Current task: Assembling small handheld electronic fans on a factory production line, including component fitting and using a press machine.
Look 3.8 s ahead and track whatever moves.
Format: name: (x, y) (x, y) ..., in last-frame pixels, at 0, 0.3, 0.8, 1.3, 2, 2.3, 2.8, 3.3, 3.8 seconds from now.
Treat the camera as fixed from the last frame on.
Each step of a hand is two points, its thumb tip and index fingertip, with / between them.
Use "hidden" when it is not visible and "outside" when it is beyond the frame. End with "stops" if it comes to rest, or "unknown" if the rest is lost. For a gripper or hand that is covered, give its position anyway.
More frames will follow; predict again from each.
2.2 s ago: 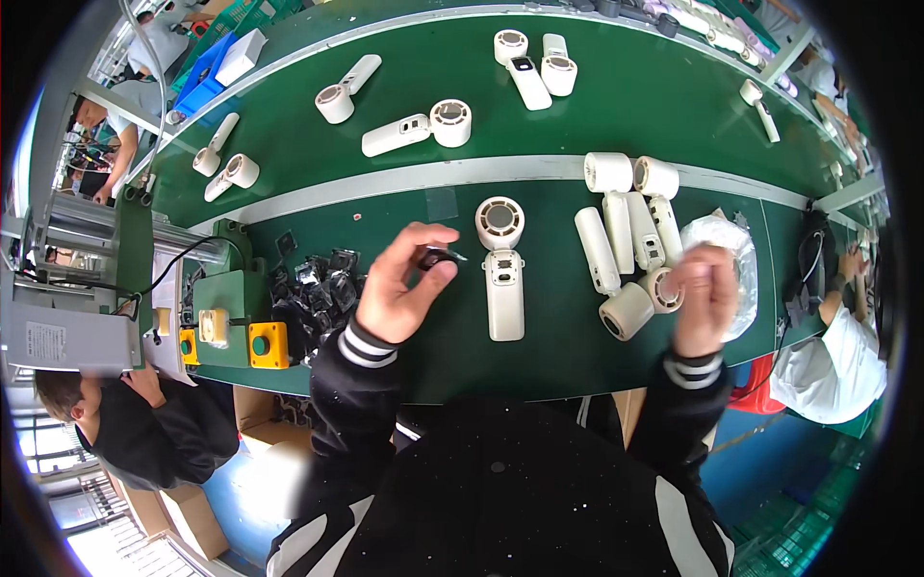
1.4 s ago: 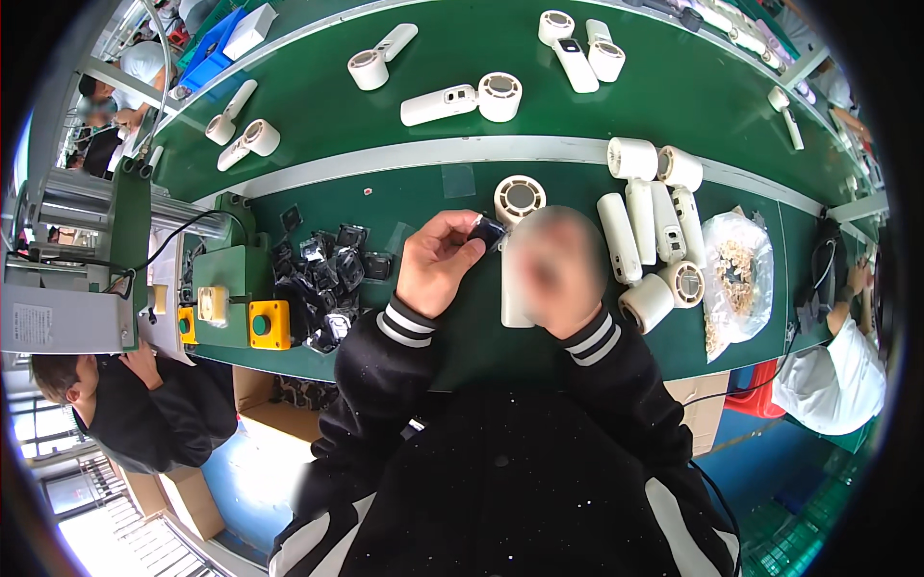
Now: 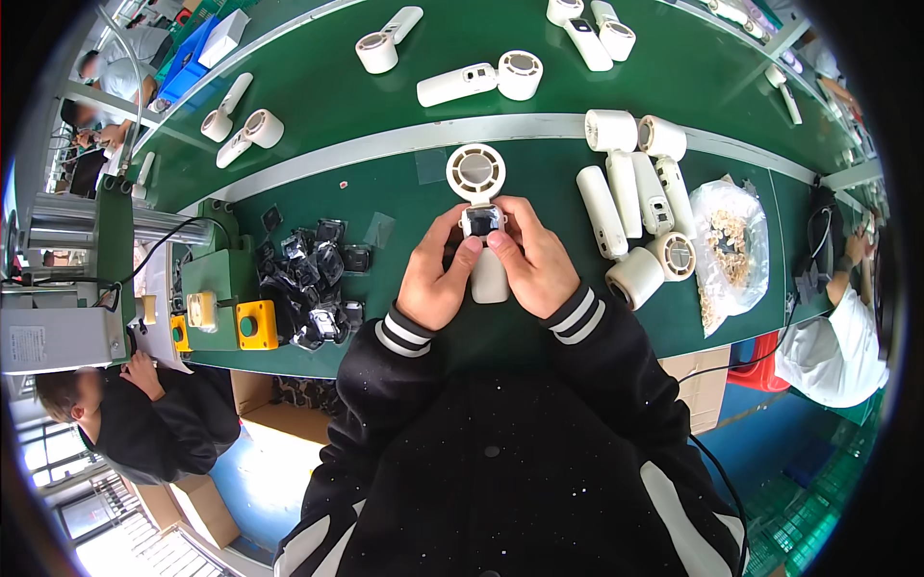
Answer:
white handheld fan: (482, 222) (476, 203) (483, 184) (376, 123) (355, 49) stops
white handheld fan: (388, 39) (388, 39) (388, 39) (388, 39) (445, 30) (357, 105) (513, 192) (513, 230) (513, 230)
small black display cover: (482, 221) (477, 225) (415, 156) (373, 114) (353, 44) stops
left hand: (478, 243)/(471, 211) (472, 243)/(466, 204) (480, 219)/(469, 201) (394, 160)/(358, 141) (479, 196)/(428, 149) (455, 188)/(383, 147) (514, 226)/(497, 183) (401, 248)/(403, 211) (337, 238)/(351, 222)
right hand: (489, 235)/(494, 213) (488, 238)/(486, 201) (492, 211)/(486, 194) (390, 162)/(388, 164) (443, 68)/(438, 31) (347, 112)/(406, 97) (749, 212)/(742, 221) (736, 224)/(738, 230) (620, 210)/(609, 189)

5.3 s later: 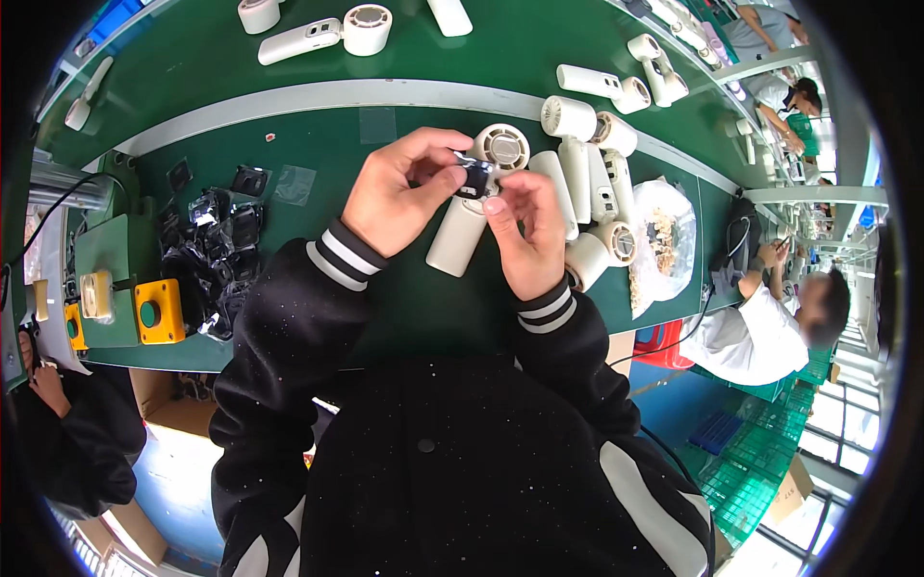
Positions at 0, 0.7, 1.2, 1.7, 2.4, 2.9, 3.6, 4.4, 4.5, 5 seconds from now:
white handheld fan: (474, 205) (476, 190) (512, 140) (519, 185) (595, 50) (671, 71) stops
white handheld fan: (326, 33) (326, 33) (326, 33) (326, 33) (326, 33) (326, 33) (483, 93) (443, 209) stops
small black display cover: (474, 176) (502, 187) (535, 172) hidden hidden (669, 64) stops
left hand: (454, 171)/(465, 144) (450, 188)/(444, 166) (455, 177)/(459, 140) (460, 212)/(471, 176) (481, 217)/(473, 136) (472, 188)/(478, 130) (482, 129)/(463, 66) (257, 196)/(255, 160) (249, 198)/(248, 163) (349, 195)/(362, 181)
right hand: (494, 197)/(514, 186) (473, 195)/(480, 183) (479, 185)/(494, 136) (498, 223)/(498, 175) (617, 67)/(592, 73) (668, 86)/(664, 69) (642, 237)/(646, 239) (714, 251)/(719, 247) (707, 235)/(702, 225) (494, 201)/(476, 176)

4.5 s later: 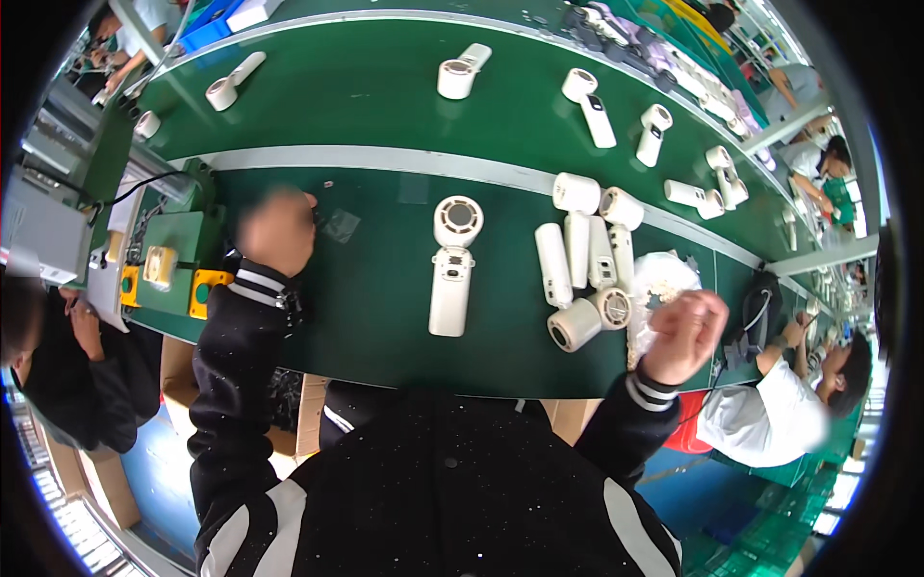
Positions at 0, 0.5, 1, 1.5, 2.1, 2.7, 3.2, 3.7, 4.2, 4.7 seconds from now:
white handheld fan: (453, 264) (453, 264) (453, 264) (453, 264) (455, 264) (451, 238) (497, 205) (511, 132) (563, 120) (563, 120)
white handheld fan: (559, 288) (559, 288) (559, 288) (559, 288) (559, 288) (559, 288) (559, 288) (559, 288) (559, 288) (521, 302)
small black display cover: hidden (376, 239) (391, 241) (406, 239) (431, 247) (433, 233) (480, 166) (508, 128) (531, 121) (562, 113)
left hand: (306, 229)/(310, 201) (379, 240)/(390, 230) (421, 272)/(424, 252) (430, 261)/(424, 226) (451, 269)/(446, 231) (449, 262)/(449, 232) (471, 252)/(472, 215) (487, 113)/(477, 104) (534, 147)/(554, 133) (488, 310)/(502, 295)
right hand: (698, 301)/(695, 291) (494, 261)/(483, 239) (461, 289)/(463, 281) (463, 276)/(468, 259) (472, 271)/(483, 277) (468, 256)/(470, 230) (487, 242)/(488, 213) (548, 215)/(561, 178) (649, 304)/(652, 295) (658, 297)/(657, 303)

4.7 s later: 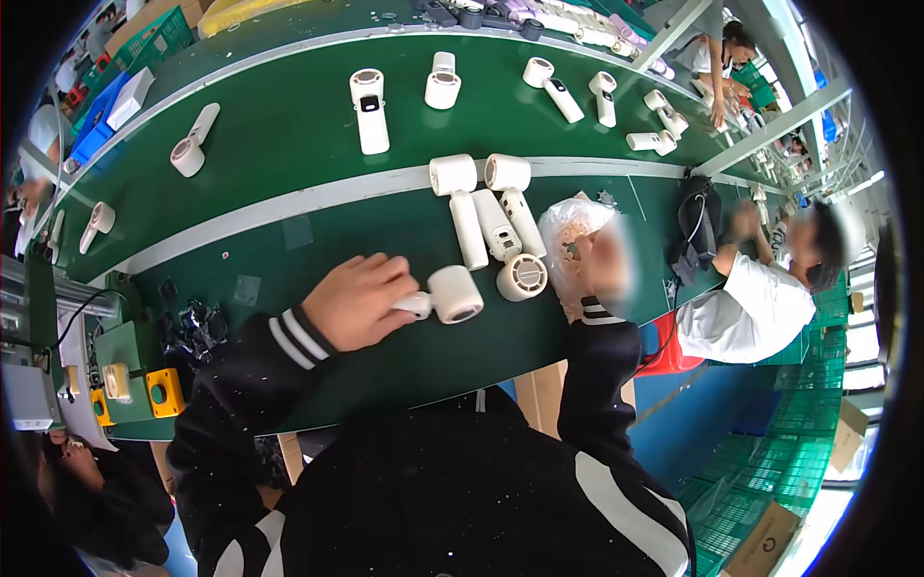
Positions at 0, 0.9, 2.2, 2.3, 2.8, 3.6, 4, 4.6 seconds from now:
white handheld fan: (427, 300) (337, 288) (337, 288) (337, 288) (346, 280) (331, 239) (352, 212) (435, 94)
small black display cover: hidden hidden (298, 284) (311, 284) (341, 277) hidden hidden (437, 87)
left hand: (404, 318)/(410, 299) (209, 351)/(198, 323) (300, 299)/(294, 282) (312, 295)/(310, 284) (337, 287)/(326, 267) (330, 281)/(324, 251) (343, 247)/(340, 225) (343, 222)/(321, 191)
right hand: (580, 240)/(582, 246) (527, 247)/(508, 231) (356, 295)/(351, 273) (360, 284)/(364, 262) (361, 279)/(369, 273) (346, 268)/(342, 249) (366, 249)/(361, 231) (377, 167)/(412, 156)

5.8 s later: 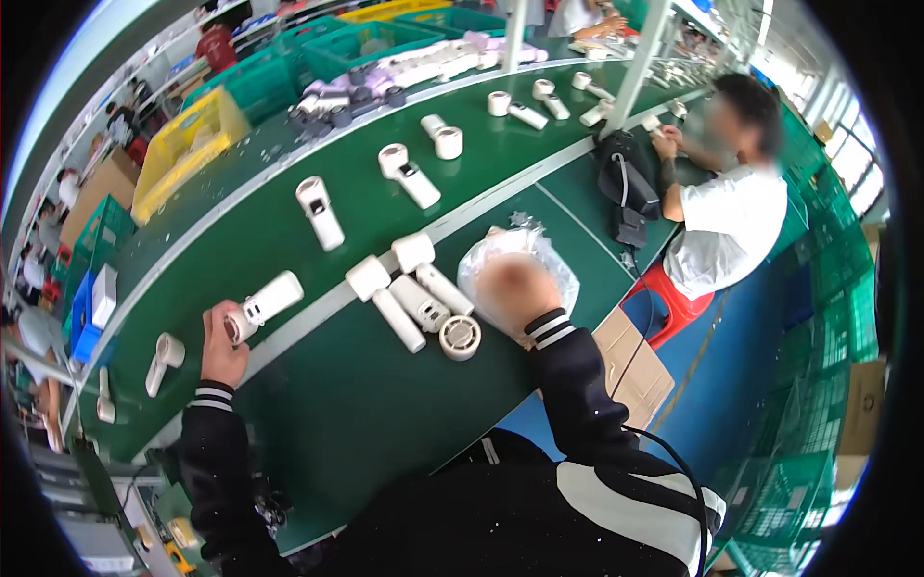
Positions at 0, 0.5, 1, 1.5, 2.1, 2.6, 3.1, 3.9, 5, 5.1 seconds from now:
white handheld fan: (260, 307) (321, 415) (321, 415) (321, 415) (321, 415) (321, 415) (315, 411) (281, 372) (282, 268) (272, 244)
small black display cover: hidden hidden (232, 457) (245, 438) (235, 441) (243, 447) (276, 414) hidden (278, 264) (269, 240)
left hand: (235, 342)/(230, 304) (260, 394)/(281, 357) (252, 467)/(242, 446) (270, 451)/(255, 452) (305, 426)/(292, 413) (327, 419)/(325, 421) (322, 421)/(315, 411) (304, 397)/(294, 379) (250, 305)/(246, 296) (249, 301)/(229, 289)
right hand: (500, 281)/(503, 274) (541, 246)/(538, 246) (460, 280)/(448, 276) (321, 391)/(320, 386) (343, 414)/(338, 412) (333, 414)/(340, 402) (334, 412)/(329, 395) (312, 387)/(305, 373) (305, 285)/(320, 270) (305, 279)/(328, 252)

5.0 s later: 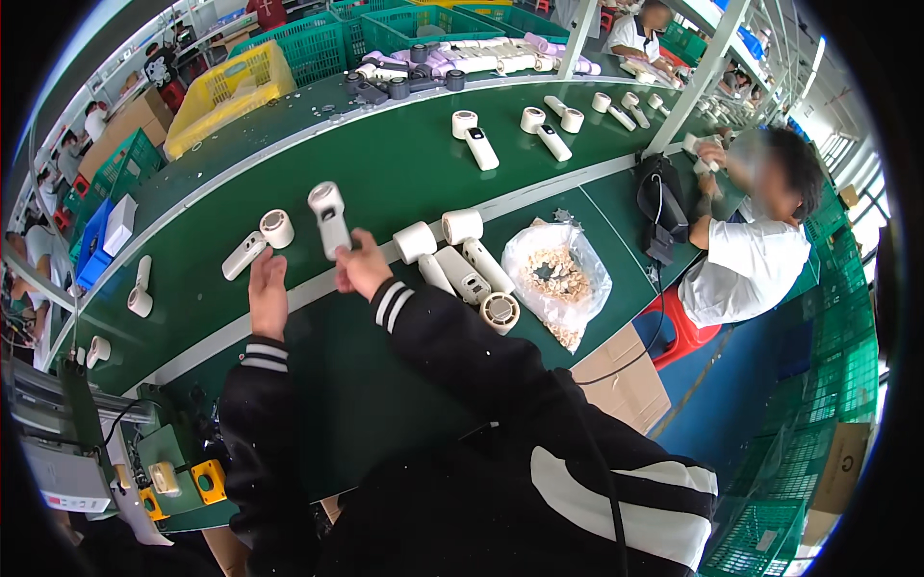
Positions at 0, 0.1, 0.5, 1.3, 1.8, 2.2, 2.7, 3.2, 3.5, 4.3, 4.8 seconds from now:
white handheld fan: (331, 219) (325, 192) stops
white handheld fan: (257, 244) (257, 244) (269, 238) (326, 389) (326, 389) (326, 389) (354, 343) (317, 350) (318, 347) (326, 349) (326, 349)
small black display cover: (328, 213) (324, 187) stops
small black display cover: hidden hidden hidden hidden hidden (334, 360) (312, 353) (294, 347) (285, 354) (295, 354) (324, 346)
left hand: (275, 258)/(271, 249) (273, 255)/(252, 241) (266, 257)/(258, 228) (259, 384)/(238, 363) (219, 403)/(208, 400) (344, 376)/(329, 353) (410, 359)/(385, 324) (345, 357)/(301, 342) (327, 362)/(296, 348) (297, 364)/(289, 347) (323, 356)/(322, 354)
right hand: (336, 246)/(350, 234) (337, 239)/(361, 218) (542, 237)/(531, 225) (561, 277)/(565, 274) (565, 271)/(567, 269) (580, 241)/(578, 237) (438, 287)/(421, 273) (385, 328)/(382, 323) (356, 353)/(353, 347) (338, 354)/(330, 333) (333, 343)/(344, 341)

